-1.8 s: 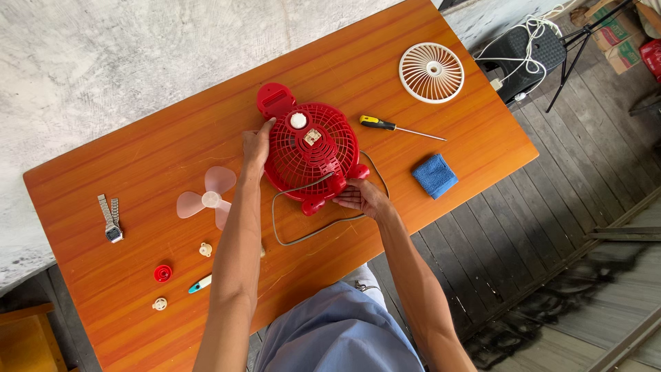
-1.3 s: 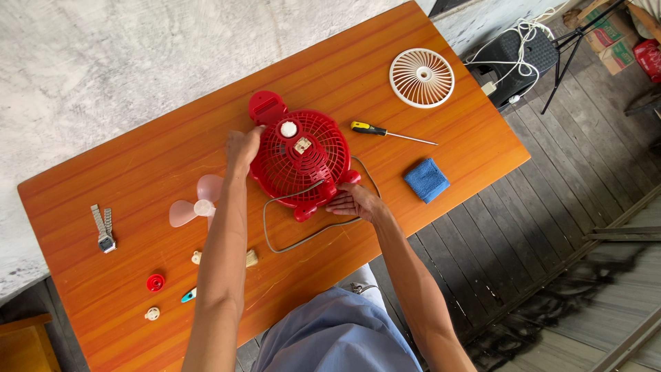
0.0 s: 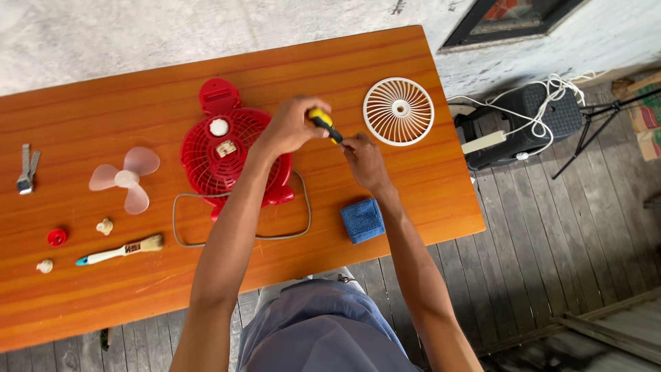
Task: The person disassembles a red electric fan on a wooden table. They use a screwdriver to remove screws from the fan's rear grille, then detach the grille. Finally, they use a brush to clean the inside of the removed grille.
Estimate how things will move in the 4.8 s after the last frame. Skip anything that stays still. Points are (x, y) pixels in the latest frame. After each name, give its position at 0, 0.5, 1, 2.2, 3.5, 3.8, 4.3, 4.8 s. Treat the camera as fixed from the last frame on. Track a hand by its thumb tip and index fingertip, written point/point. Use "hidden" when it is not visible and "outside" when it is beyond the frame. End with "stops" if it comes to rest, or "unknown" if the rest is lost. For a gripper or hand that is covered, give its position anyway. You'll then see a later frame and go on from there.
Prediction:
yellow and black screwdriver: (324, 124) (284, 143) (271, 155) (266, 176) (259, 183) (261, 179) (257, 185) (257, 179)
left hand: (327, 135)/(329, 113) (253, 178)/(249, 168) (255, 202)/(250, 187) (278, 192)/(273, 185) (277, 190)/(274, 186) (274, 188)/(271, 186) (273, 194)/(274, 188) (274, 191)/(268, 184)
right hand: (344, 148)/(341, 143) (280, 170)/(276, 159) (271, 180)/(268, 171) (247, 186)/(265, 166) (259, 200)/(249, 170) (242, 192)/(250, 172) (255, 200)/(241, 176) (244, 193)/(246, 170)

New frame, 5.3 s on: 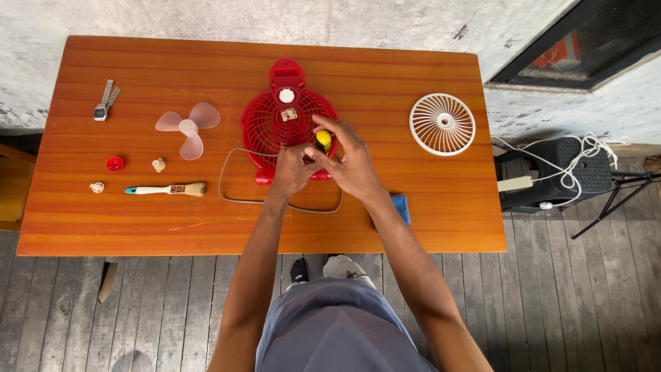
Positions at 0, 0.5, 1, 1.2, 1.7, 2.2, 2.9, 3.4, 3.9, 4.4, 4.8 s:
right hand: (309, 154)/(315, 123) (313, 157)/(322, 121) (317, 161)/(330, 115) (311, 157)/(326, 118) (307, 165)/(329, 110) (310, 169)/(329, 110) (311, 155)/(318, 124) (312, 157)/(319, 124) (314, 158)/(320, 123) (314, 163)/(322, 116) (316, 167)/(321, 111)

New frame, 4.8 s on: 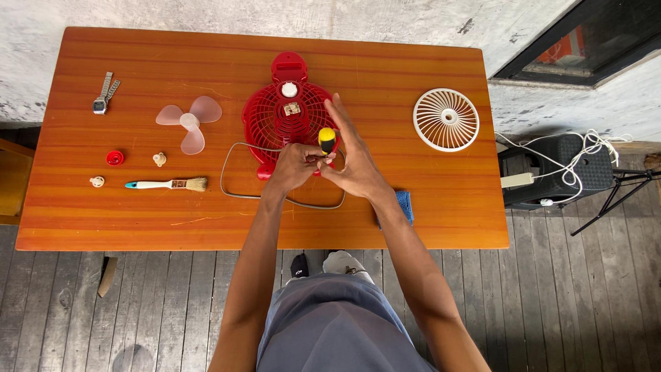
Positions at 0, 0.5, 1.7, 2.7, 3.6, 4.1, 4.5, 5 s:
yellow and black screwdriver: (326, 139) (330, 134) (256, 131) (256, 138) (251, 142) (252, 142) (256, 144) (246, 145)
left hand: (327, 161)/(329, 154) (332, 161)/(331, 151) (263, 158)/(261, 153) (265, 162)/(261, 157) (262, 161)/(260, 156) (260, 162)/(260, 153) (269, 154)/(255, 155) (262, 160)/(250, 162)
right hand: (319, 164)/(325, 108) (325, 148)/(329, 120) (250, 145)/(244, 116) (245, 151)/(250, 128) (232, 160)/(227, 128) (238, 158)/(225, 119) (233, 160)/(235, 132) (232, 168)/(229, 122)

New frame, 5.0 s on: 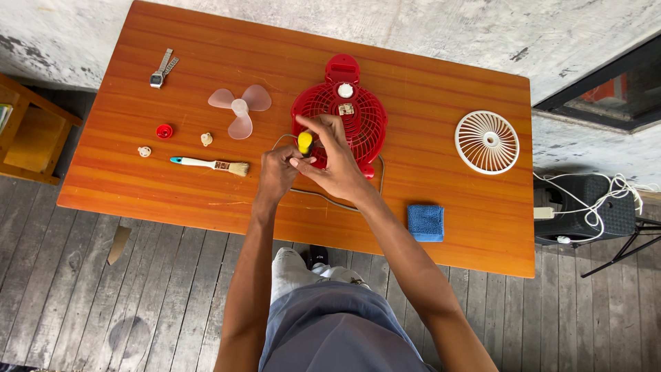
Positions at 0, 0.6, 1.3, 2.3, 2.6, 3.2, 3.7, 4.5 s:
yellow and black screwdriver: (305, 143) (304, 147) (309, 150) (316, 145) (311, 142) (326, 149) (384, 130) (312, 107)
left hand: (312, 158)/(301, 159) (309, 159)/(303, 158) (309, 166)/(298, 164) (311, 165)/(314, 157) (315, 163)/(303, 161) (318, 164)/(323, 156) (344, 168)/(349, 151) (263, 149)/(266, 140)
right hand: (293, 162)/(300, 118) (289, 159)/(299, 121) (281, 159)/(293, 125) (300, 154)/(305, 117) (296, 161)/(308, 121) (306, 154)/(316, 118) (368, 134)/(372, 118) (296, 113)/(300, 100)

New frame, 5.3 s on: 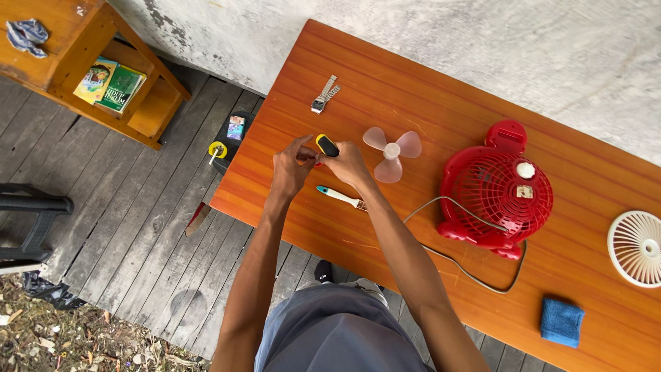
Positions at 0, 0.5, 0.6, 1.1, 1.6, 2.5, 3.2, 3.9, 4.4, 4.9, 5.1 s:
red electric fan body: (495, 192) (495, 192) (495, 192) (495, 192) (495, 192) (494, 184) (491, 188) (486, 206) stops
yellow and black screwdriver: (327, 146) (327, 149) (332, 149) (390, 159) (520, 217) (583, 231) (548, 216) (529, 246) (553, 253) (579, 264) (571, 259)
left hand: (316, 160)/(313, 136) (309, 158)/(310, 140) (310, 158)/(310, 140) (367, 161)/(367, 153) (479, 210)/(476, 199) (545, 226)/(519, 162) (514, 232)/(524, 164) (477, 238)/(533, 194) (465, 229)/(527, 195) stops
right hand: (318, 158)/(328, 163) (323, 160)/(333, 163) (325, 159)/(336, 164) (378, 167)/(385, 164) (500, 214)/(503, 221) (568, 230)/(570, 229) (535, 215)/(544, 215) (517, 243)/(520, 247) (542, 245)/(536, 249) (615, 269)/(562, 259) (603, 263)/(554, 256)

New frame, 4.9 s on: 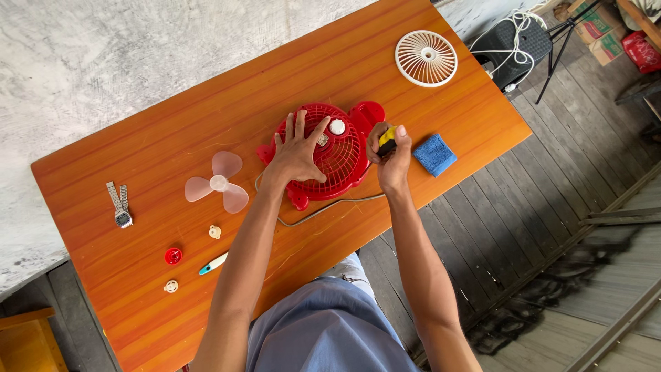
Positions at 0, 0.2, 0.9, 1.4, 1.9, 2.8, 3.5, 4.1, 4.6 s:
yellow and black screwdriver: (387, 144) (381, 144) (364, 155) (363, 157) (362, 156) (365, 157) (367, 147) (367, 135) (401, 104)
left hand: (319, 184)/(327, 117) (321, 184)/(326, 117) (319, 185)/(321, 121) (354, 175)/(357, 149) (363, 173)/(358, 170) (365, 173)/(351, 176) (375, 168)/(365, 164) (374, 161)/(371, 156) (398, 129)/(391, 129)
right hand: (403, 127)/(379, 149) (395, 128)/(374, 151) (366, 146)/(356, 149) (363, 145)/(365, 143) (360, 157)/(368, 145) (362, 170)/(359, 150) (364, 160)/(362, 150) (380, 150)/(372, 123) (412, 116)/(411, 87)

